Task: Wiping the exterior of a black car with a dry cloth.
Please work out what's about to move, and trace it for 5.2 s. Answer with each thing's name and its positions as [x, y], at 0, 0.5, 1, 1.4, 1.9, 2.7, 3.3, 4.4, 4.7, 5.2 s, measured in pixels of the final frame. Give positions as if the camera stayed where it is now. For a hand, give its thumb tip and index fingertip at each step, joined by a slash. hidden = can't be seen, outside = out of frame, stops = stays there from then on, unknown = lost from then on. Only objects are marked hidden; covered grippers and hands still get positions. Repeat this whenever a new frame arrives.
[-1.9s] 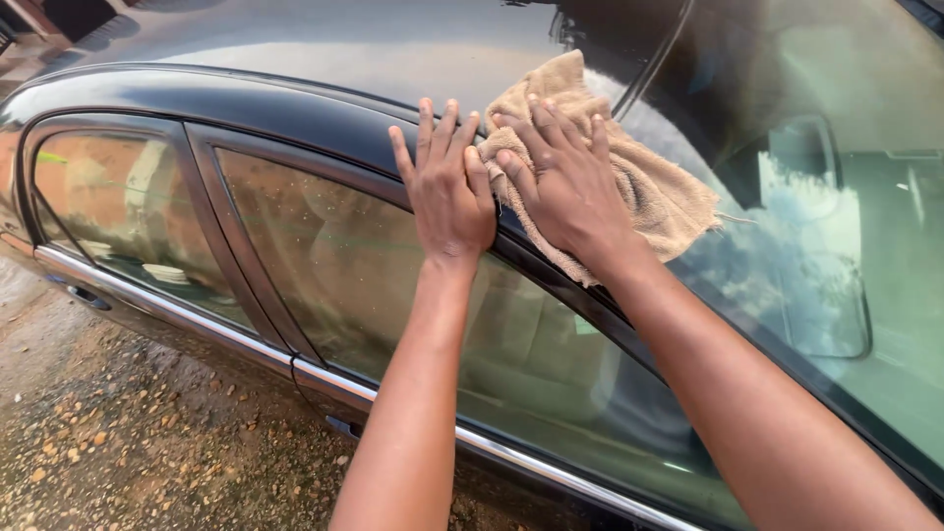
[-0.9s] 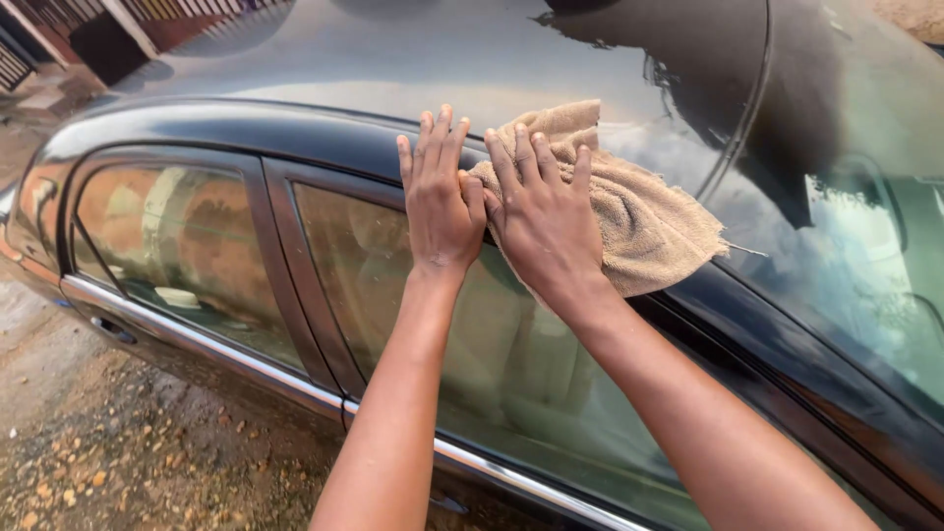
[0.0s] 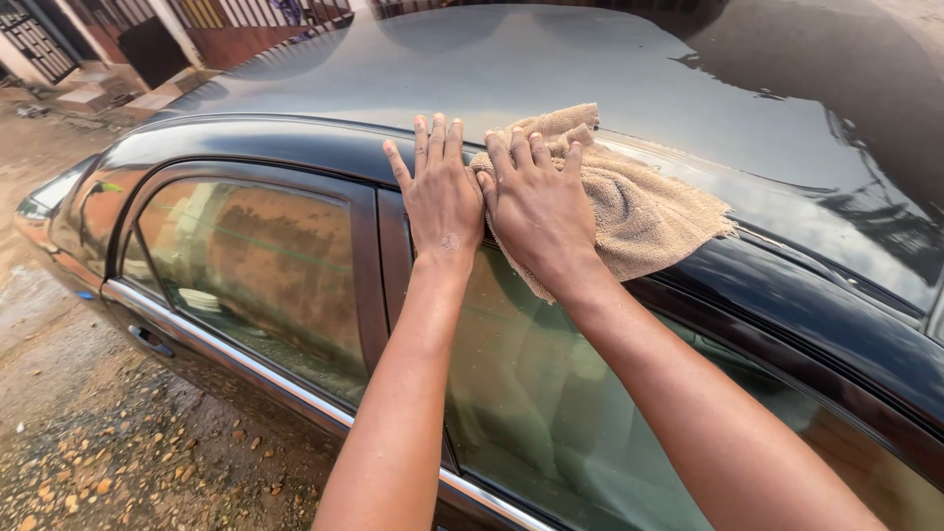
beige cloth: [602, 201] [516, 178] [455, 168] [419, 159] [406, 158] [355, 152] [214, 197] [407, 169] [359, 155] [296, 146]
left hand: [471, 165]/[451, 120] [402, 153]/[389, 122] [373, 137]/[368, 111] [315, 132]/[321, 110] [305, 139]/[305, 114] [306, 154]/[298, 122] [106, 77]/[144, 84] [277, 127]/[272, 112] [241, 130]/[242, 99] [226, 136]/[230, 105]
right hand: [482, 177]/[493, 131] [405, 161]/[420, 125] [360, 143]/[377, 117] [333, 136]/[353, 120] [324, 138]/[341, 115] [365, 226]/[360, 188] [221, 106]/[306, 114] [328, 128]/[374, 103] [280, 126]/[320, 99] [261, 134]/[267, 108]

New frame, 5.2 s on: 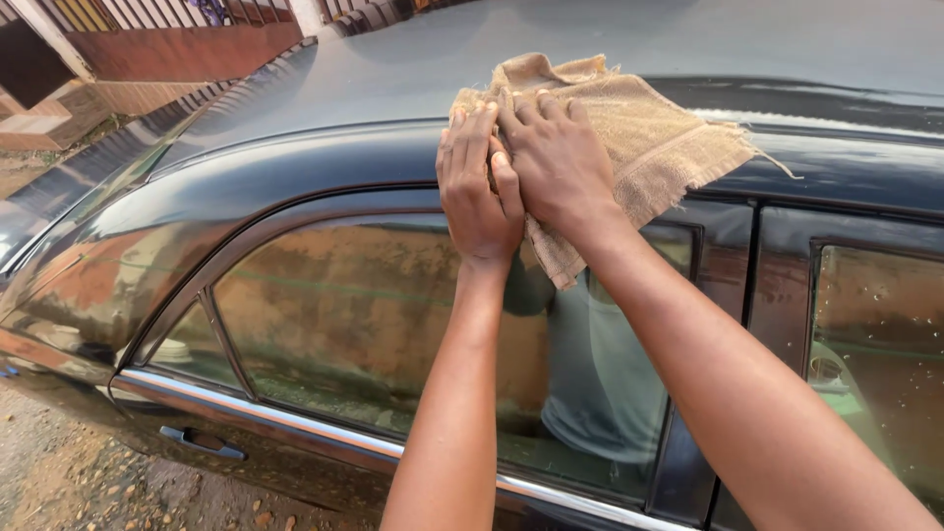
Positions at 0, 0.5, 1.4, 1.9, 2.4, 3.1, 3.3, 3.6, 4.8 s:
beige cloth: [597, 159] [603, 157] [570, 164] [573, 185] [572, 191] [537, 196] [614, 194] [552, 207] [658, 178]
left hand: [498, 154]/[490, 105] [501, 153]/[492, 108] [403, 116]/[402, 107] [416, 126]/[408, 125] [414, 136]/[410, 132] stops
right hand: [502, 148]/[505, 109] [501, 153]/[506, 109] [454, 132]/[475, 108] [490, 135]/[518, 103] [499, 135]/[523, 117] [472, 163]/[484, 122] [562, 129]/[589, 104] [499, 159]/[517, 117] [583, 98]/[600, 80]

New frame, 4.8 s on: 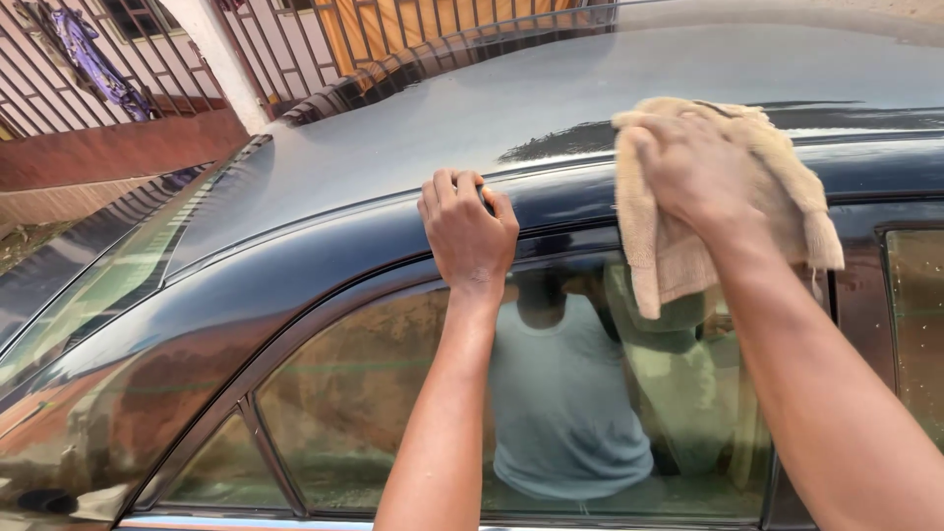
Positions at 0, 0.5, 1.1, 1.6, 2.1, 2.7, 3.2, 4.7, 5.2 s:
beige cloth: [720, 195] [706, 191] [755, 194] [871, 205] [919, 202] outside [886, 199] [510, 234] [482, 243]
left hand: [488, 192]/[478, 187] [487, 190]/[479, 186] [513, 187]/[509, 172] [704, 160]/[688, 159] [711, 162]/[695, 156] [859, 202]/[843, 145] [757, 192]/[739, 146] [389, 254]/[374, 207] [374, 258]/[357, 215]
right hand: [635, 135]/[640, 118] [617, 128]/[623, 120] [699, 152]/[710, 129] [845, 154]/[852, 137] [871, 136]/[888, 123] outside [795, 161]/[788, 130] [419, 228]/[421, 188] [397, 244]/[407, 202]

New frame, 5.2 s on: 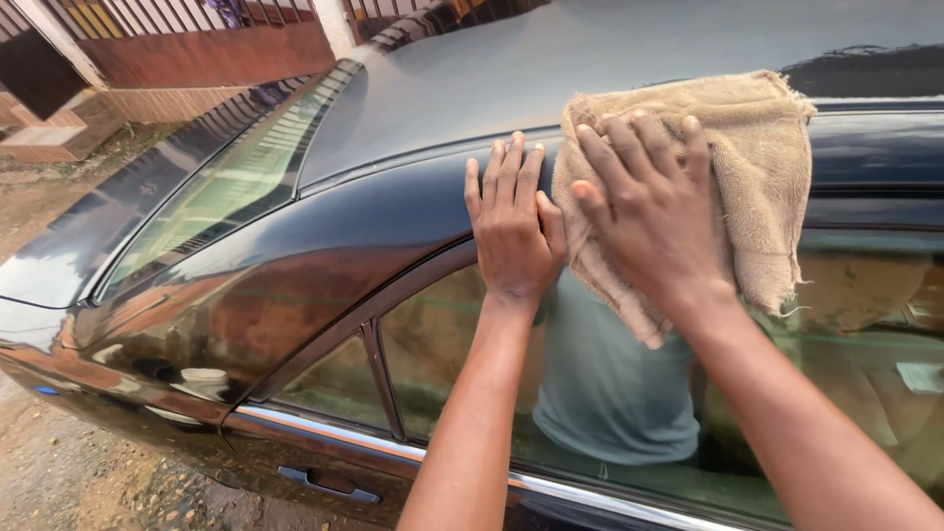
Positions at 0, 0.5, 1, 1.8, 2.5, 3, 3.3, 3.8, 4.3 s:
beige cloth: [686, 199] [715, 213] [730, 204] [581, 235] [497, 220] [455, 232] [462, 236] [456, 237] [369, 246]
left hand: [541, 199]/[531, 146] [537, 198]/[537, 148] [539, 195]/[540, 146] [373, 203]/[362, 167] [360, 215]/[348, 173] [342, 215]/[310, 168] [342, 219]/[317, 175] [337, 216]/[331, 185] [229, 231]/[224, 209]
right hand: [576, 186]/[590, 137] [623, 195]/[640, 140] [650, 162]/[682, 115] [477, 216]/[492, 168] [408, 177]/[414, 149] [379, 195]/[388, 162] [384, 196]/[386, 163] [390, 209]/[386, 174] [313, 223]/[304, 176]

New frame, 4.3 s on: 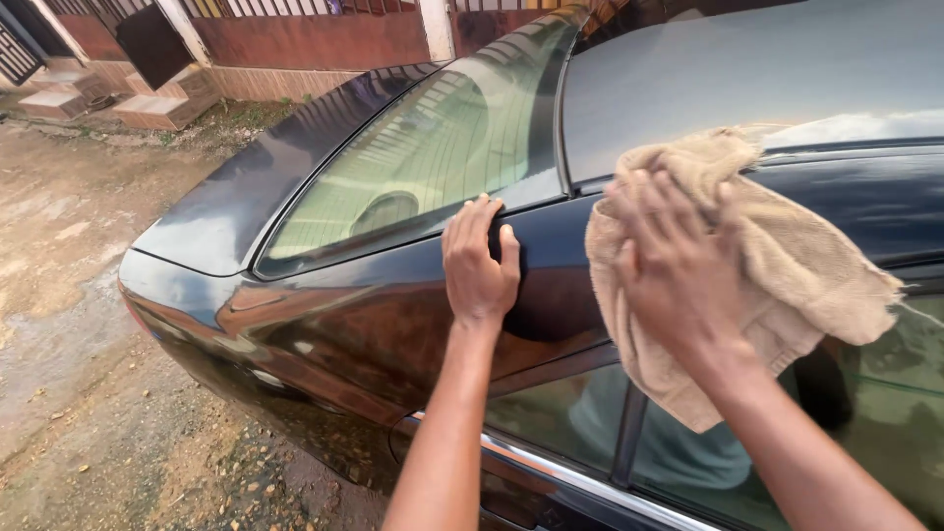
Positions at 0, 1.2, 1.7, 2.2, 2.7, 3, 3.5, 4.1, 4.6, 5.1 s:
beige cloth: [730, 268] [623, 294] [619, 289] [530, 288] [444, 289] [440, 289] [432, 289] [449, 288] [402, 277] [358, 268]
left hand: [507, 225]/[500, 199] [503, 233]/[491, 203] [502, 230]/[493, 200] [395, 237]/[396, 212] [379, 256]/[376, 222] [377, 255]/[376, 222] [376, 254]/[378, 223] [378, 253]/[380, 222] [323, 248]/[319, 217] [303, 255]/[303, 227]
right hand: [632, 229]/[636, 170] [557, 256]/[568, 210] [548, 255]/[561, 209] [469, 255]/[481, 211] [404, 256]/[418, 220] [400, 258]/[413, 224] [396, 267]/[411, 229] [415, 255]/[432, 219] [369, 239]/[384, 210] [332, 232]/[347, 206]

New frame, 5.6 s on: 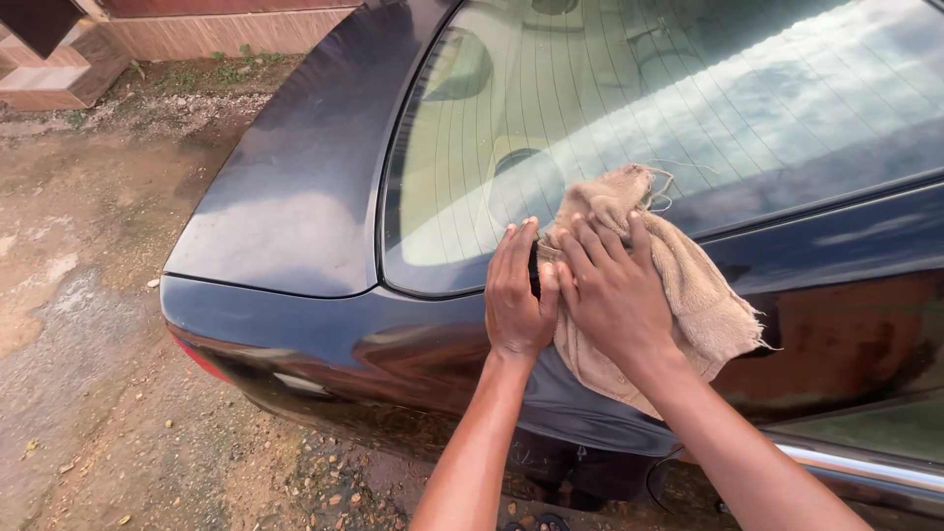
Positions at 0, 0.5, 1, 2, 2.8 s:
beige cloth: [646, 292] [642, 288] [535, 291] [612, 318] outside
left hand: [547, 265]/[530, 225] [543, 262]/[520, 222] [426, 277]/[414, 251] [545, 282]/[560, 247] [874, 282]/[896, 210]
right hand: [563, 271]/[569, 230] [553, 272]/[557, 226] [455, 286]/[457, 245] [559, 286]/[575, 253] [889, 274]/[926, 216]

